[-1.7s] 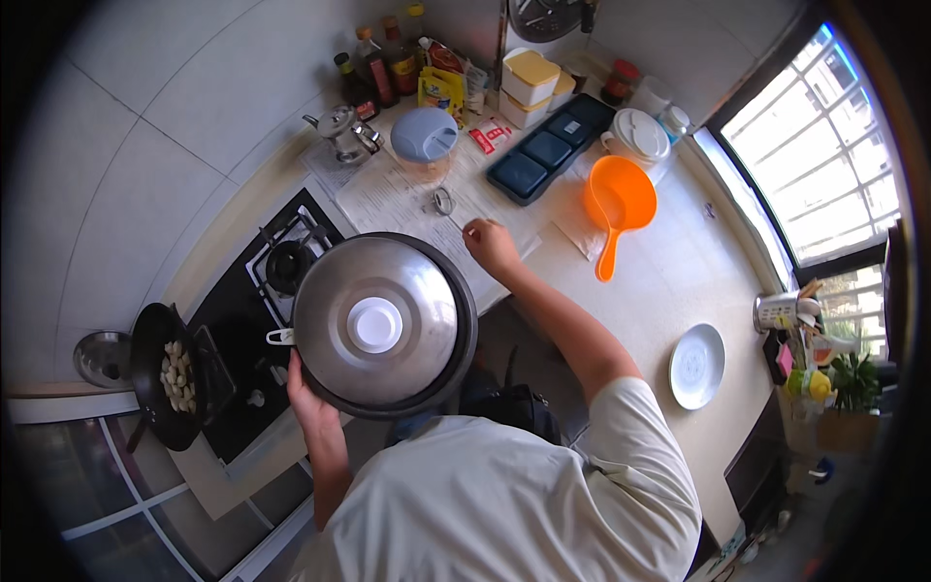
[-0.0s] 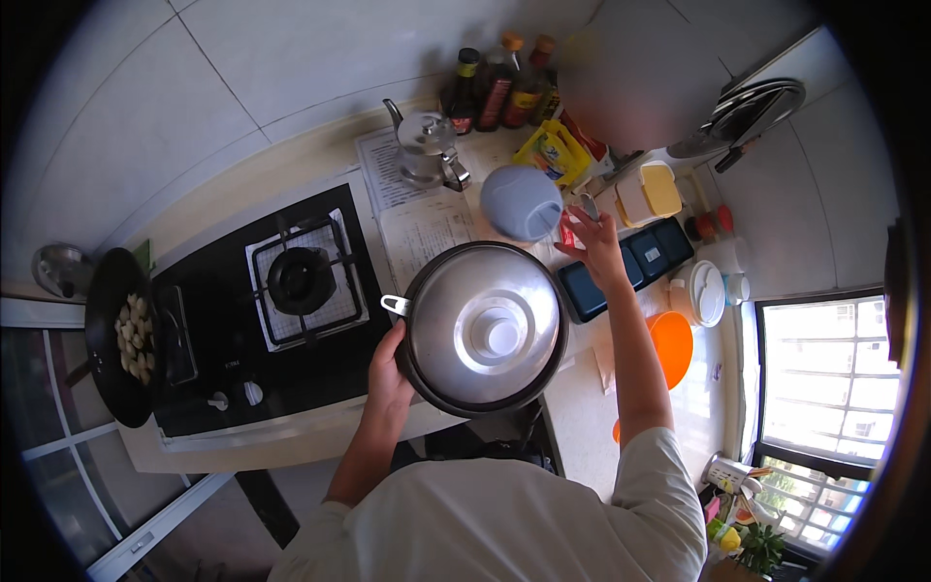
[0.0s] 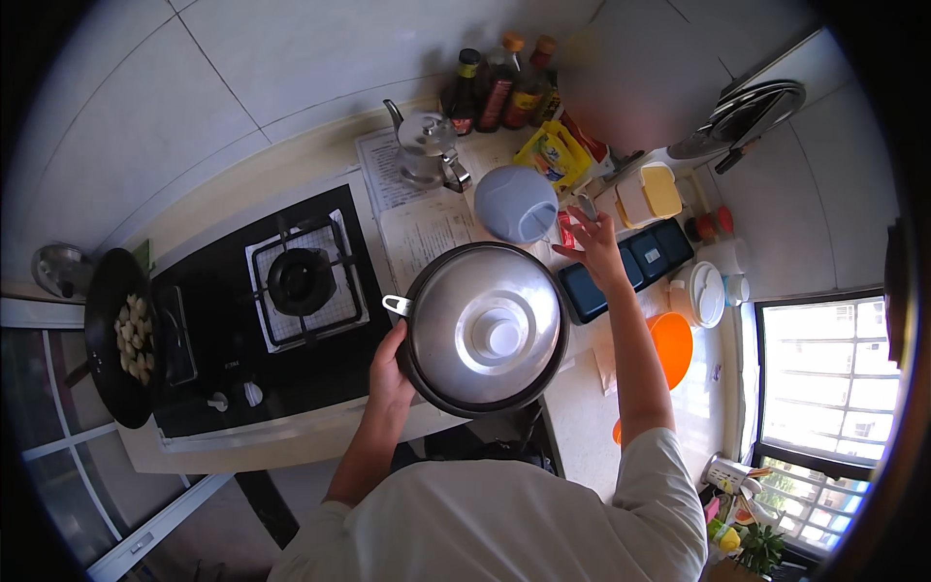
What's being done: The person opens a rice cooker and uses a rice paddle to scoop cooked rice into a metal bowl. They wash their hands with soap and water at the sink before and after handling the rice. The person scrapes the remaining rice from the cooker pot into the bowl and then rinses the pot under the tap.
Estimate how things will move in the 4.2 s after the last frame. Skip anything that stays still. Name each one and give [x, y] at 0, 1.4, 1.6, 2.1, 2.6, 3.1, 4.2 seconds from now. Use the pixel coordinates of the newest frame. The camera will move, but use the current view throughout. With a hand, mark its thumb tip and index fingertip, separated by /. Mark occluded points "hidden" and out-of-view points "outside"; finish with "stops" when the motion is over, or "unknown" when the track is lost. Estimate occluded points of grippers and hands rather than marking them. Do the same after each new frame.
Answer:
white-framed glass sliding door: [80, 451] [80, 451] [80, 451] [80, 451] [80, 451] [80, 451] [90, 482]
left hand: [397, 321]/[420, 313] [417, 321]/[438, 316] [415, 322]/[437, 317] [388, 326]/[408, 338] [280, 455]/[294, 452] [233, 531]/[238, 515] outside
right hand: [577, 221]/[587, 207] [511, 212]/[540, 164] [523, 194]/[538, 163] [566, 246]/[569, 240] [619, 246]/[602, 243] [339, 550]/[369, 566] [137, 528]/[135, 525]

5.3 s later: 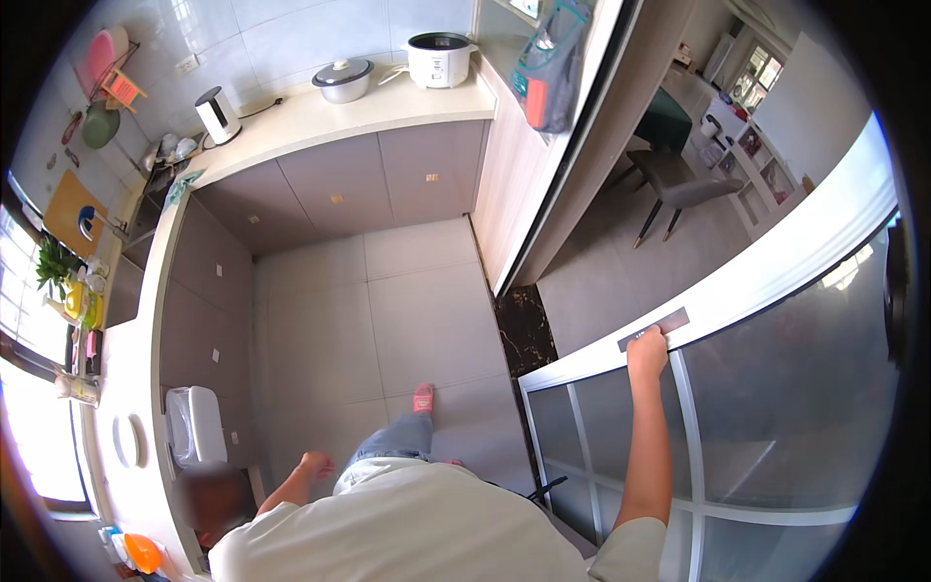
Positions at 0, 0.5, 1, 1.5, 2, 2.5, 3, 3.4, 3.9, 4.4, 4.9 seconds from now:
white-framed glass sliding door: [691, 436] [691, 354] [664, 284] [657, 255] [614, 415] stops
steel rice cooker lid with white knob: [342, 70] [342, 70] [342, 70] [342, 70] [342, 70] [342, 70] [342, 70] [348, 64] [275, 92] [282, 121] [294, 114]
left hand: [328, 457]/[331, 461] [325, 407]/[329, 403] [330, 411]/[333, 407] [345, 405]/[348, 402] [297, 276]/[299, 272] [299, 196]/[300, 194] [337, 76]/[338, 71] [340, 63]/[341, 55] [270, 87]/[265, 81] [275, 117]/[275, 112] [292, 114]/[295, 108]
right hand: [643, 337]/[646, 337] [607, 243]/[617, 251] [584, 198]/[593, 196] [585, 191]/[591, 191] [506, 167]/[506, 170] [422, 102]/[423, 102] [420, 109]/[420, 109] [420, 107]/[423, 107] [423, 112]/[424, 109] [421, 112]/[422, 107] [421, 98]/[420, 97]

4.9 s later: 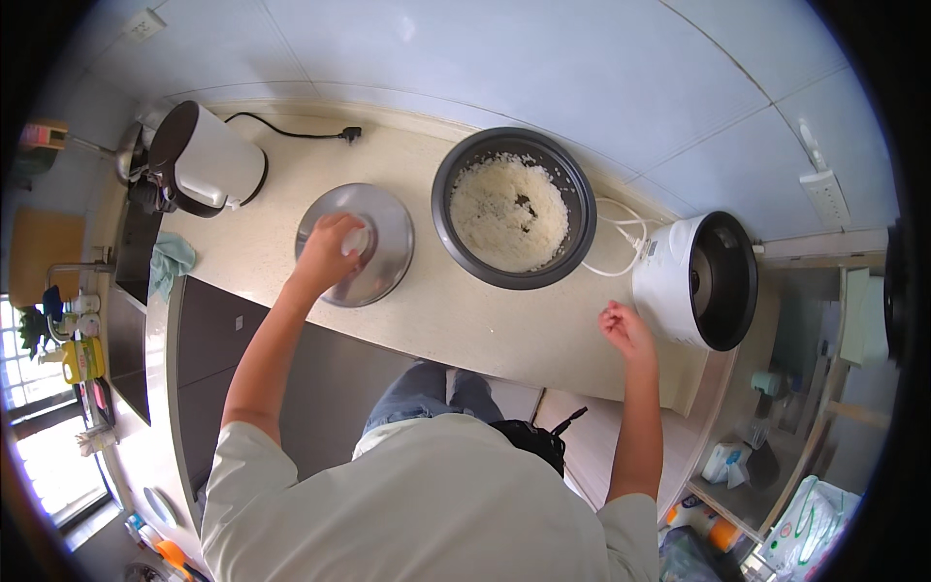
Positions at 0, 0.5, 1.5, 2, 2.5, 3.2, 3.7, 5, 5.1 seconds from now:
steel rice cooker lid with white knob: [355, 243] [383, 203] [401, 175] stops
left hand: [350, 249]/[359, 228] [385, 213]/[393, 191] [377, 546]/[374, 542] [340, 561]/[340, 558] [267, 556]/[266, 553] [211, 530]/[212, 527] [167, 479]/[168, 474] [60, 354]/[63, 352] [57, 347]/[64, 345]
right hand: [610, 310]/[610, 306] [623, 348]/[619, 345] [247, 527]/[247, 526] [209, 523]/[212, 525] [219, 504]/[222, 503] [174, 513]/[182, 513] [116, 401]/[123, 407] [74, 334]/[74, 338] [71, 334]/[71, 338]

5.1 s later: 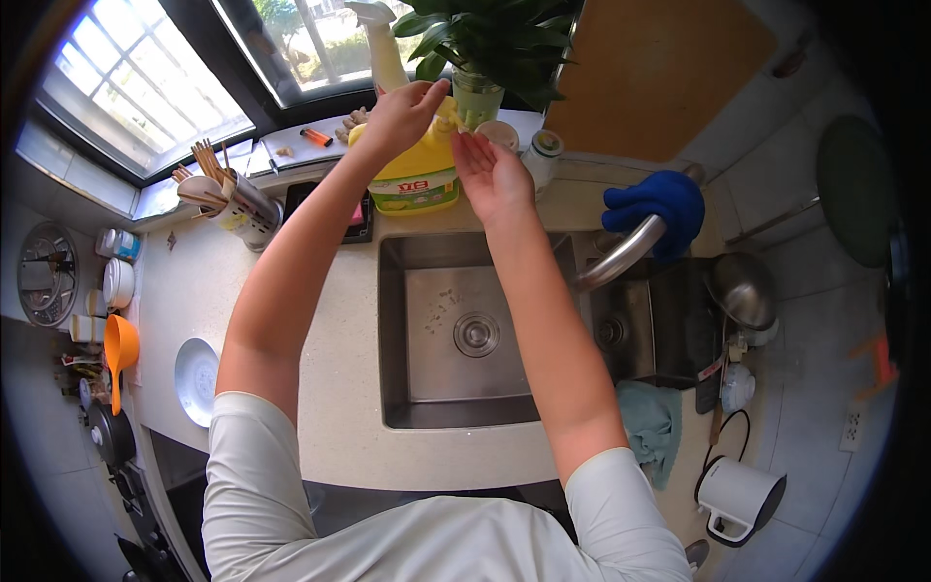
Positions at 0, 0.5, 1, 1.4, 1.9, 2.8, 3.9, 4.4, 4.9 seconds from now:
left hand: [444, 83]/[435, 92] [450, 95]/[445, 99] [449, 97]/[447, 101] [448, 92]/[444, 97] [409, 107]/[392, 130] [421, 278]/[467, 269] [436, 319]/[461, 296] [450, 298]/[450, 278] [487, 326]/[492, 313]
right hand: [490, 140]/[474, 135] [479, 132]/[467, 130] [476, 135]/[463, 131] [483, 136]/[469, 129] [524, 336]/[503, 337] [475, 378]/[461, 350] [443, 322]/[449, 290] [456, 334]/[435, 310] [510, 310]/[493, 302]

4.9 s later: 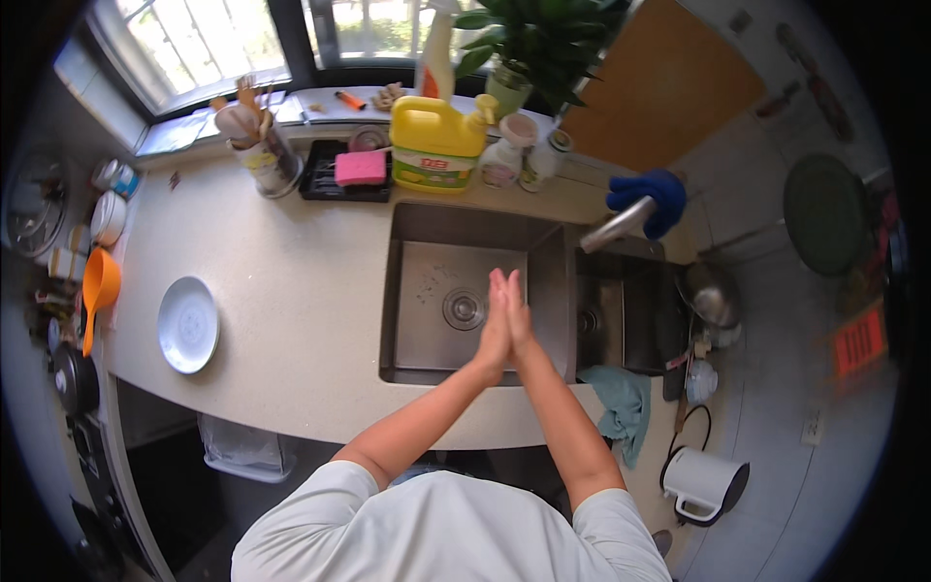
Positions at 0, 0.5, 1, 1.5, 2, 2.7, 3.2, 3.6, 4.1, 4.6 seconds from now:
left hand: [496, 286]/[495, 280] [535, 299]/[542, 291] [507, 282]/[508, 281] [488, 277]/[500, 281] [236, 210]/[239, 205] [238, 142]/[243, 130] [246, 134]/[248, 129] [227, 137]/[227, 118] [201, 153]/[200, 137] [203, 157]/[200, 134]
right hand: [519, 273]/[496, 271] [542, 279]/[529, 274] [532, 284]/[517, 283] [484, 296]/[486, 283] [486, 286]/[475, 286] [572, 344]/[562, 344] [556, 337]/[546, 337] [550, 334]/[541, 335] [540, 325]/[532, 326] [541, 329]/[530, 332]

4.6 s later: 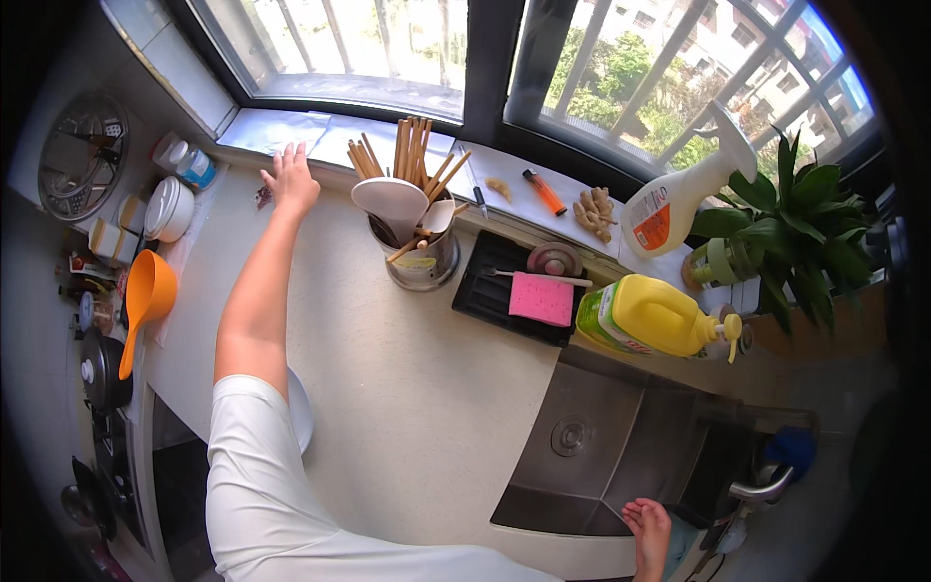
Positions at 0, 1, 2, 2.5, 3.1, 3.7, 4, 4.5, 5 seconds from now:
left hand: [305, 178]/[305, 145] [554, 428]/[536, 431] [655, 410]/[664, 413] [631, 432]/[625, 431] [665, 452]/[666, 438] [721, 481]/[723, 472] [698, 469]/[700, 462] [638, 432]/[635, 434] [623, 427]/[628, 432]
right hand: [648, 505]/[638, 503] [725, 480]/[707, 492] [725, 433]/[722, 425] [640, 425]/[622, 414] [616, 421]/[607, 424] [640, 431]/[633, 433] [654, 439]/[647, 439] [621, 436]/[605, 428] [623, 426]/[608, 421]

